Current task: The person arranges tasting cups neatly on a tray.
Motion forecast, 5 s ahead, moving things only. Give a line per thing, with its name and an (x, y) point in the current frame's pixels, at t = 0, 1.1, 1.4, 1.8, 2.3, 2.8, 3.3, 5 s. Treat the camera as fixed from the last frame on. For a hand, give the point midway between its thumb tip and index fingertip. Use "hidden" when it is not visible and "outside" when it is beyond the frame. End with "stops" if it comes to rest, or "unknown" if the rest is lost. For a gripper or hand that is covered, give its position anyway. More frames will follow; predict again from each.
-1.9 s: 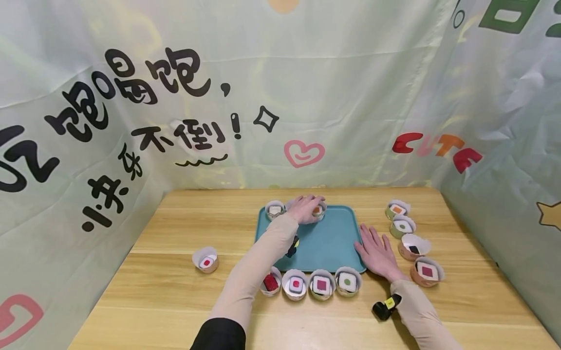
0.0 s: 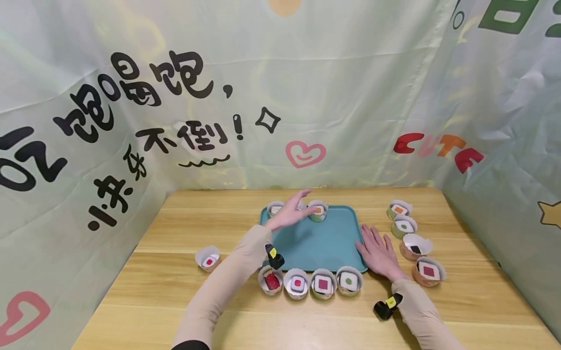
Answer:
left hand: (319, 199) (284, 203) (275, 207) (250, 215) (230, 224) (220, 230) (216, 238) (221, 261)

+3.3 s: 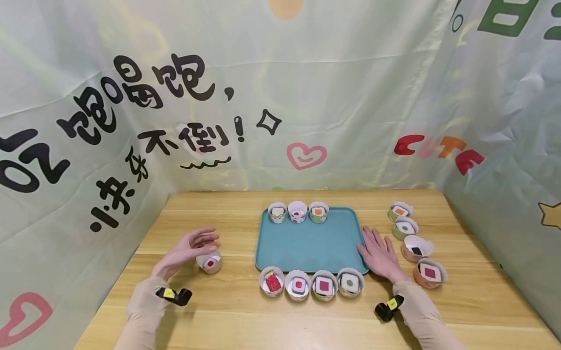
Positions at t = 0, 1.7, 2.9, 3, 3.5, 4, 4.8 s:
pinkish paper cup with red-centered sushi: (209, 261) (210, 260) (212, 255) (213, 254) (217, 249) (222, 241) (232, 234)
left hand: (217, 240) (222, 262) (223, 256) (223, 254) (227, 246) (231, 239) (243, 232)

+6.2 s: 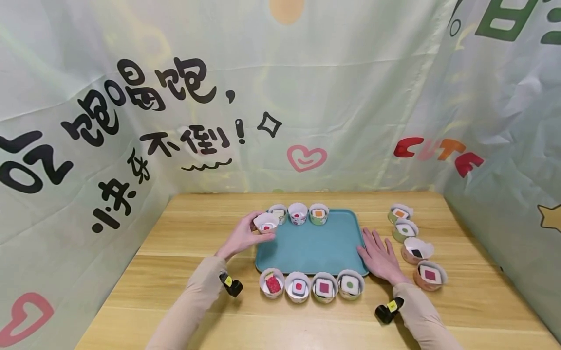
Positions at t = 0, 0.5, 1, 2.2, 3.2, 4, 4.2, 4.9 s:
pinkish paper cup with red-centered sushi: (266, 225) (282, 220) (295, 210) (322, 205) (342, 213) (343, 220) (343, 220) (345, 215)
left hand: (276, 227) (292, 220) (304, 212) (331, 206) (351, 213) (350, 216) (349, 217) (346, 212)

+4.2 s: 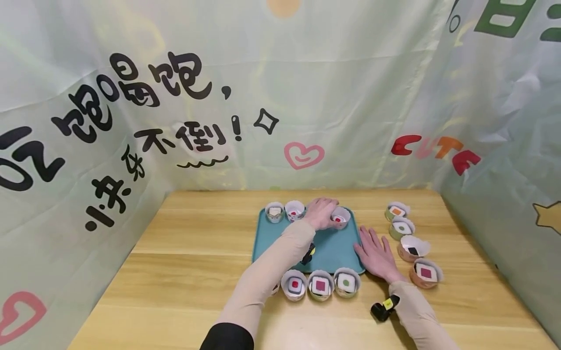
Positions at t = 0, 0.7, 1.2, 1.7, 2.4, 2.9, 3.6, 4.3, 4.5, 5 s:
left hand: (346, 215) (342, 210) (337, 209) (329, 209) (309, 215) (287, 224) (275, 252) (275, 267) (275, 265) (261, 240)

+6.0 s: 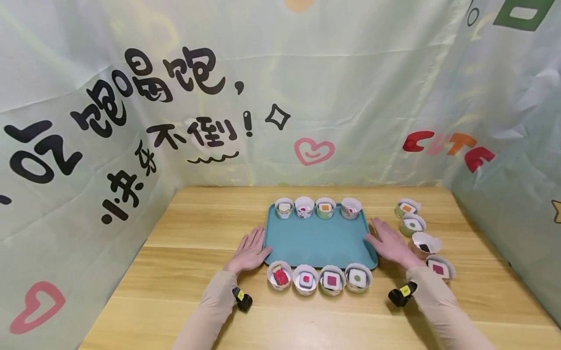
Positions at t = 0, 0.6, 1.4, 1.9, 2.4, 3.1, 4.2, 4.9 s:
green paper cup with orange-centered sushi: (407, 208) (407, 208) (402, 205) (400, 204) (400, 200) (397, 192) (373, 191) (350, 194)
right hand: (375, 227) (405, 201) (405, 206) (404, 204) (402, 199) (394, 189) (369, 191) (347, 195)

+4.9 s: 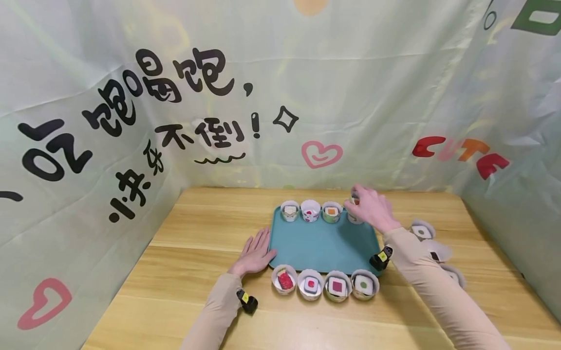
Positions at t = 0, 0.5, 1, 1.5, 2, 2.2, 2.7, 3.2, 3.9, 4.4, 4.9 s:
green paper cup with orange-centered sushi: (358, 198) (338, 201) (310, 210) (292, 217) (289, 228) (290, 229) (292, 231) (292, 231) (289, 227) stops
right hand: (354, 199) (334, 204) (309, 212) (292, 219) (287, 228) (288, 231) (290, 227) (295, 230) (292, 227) stops

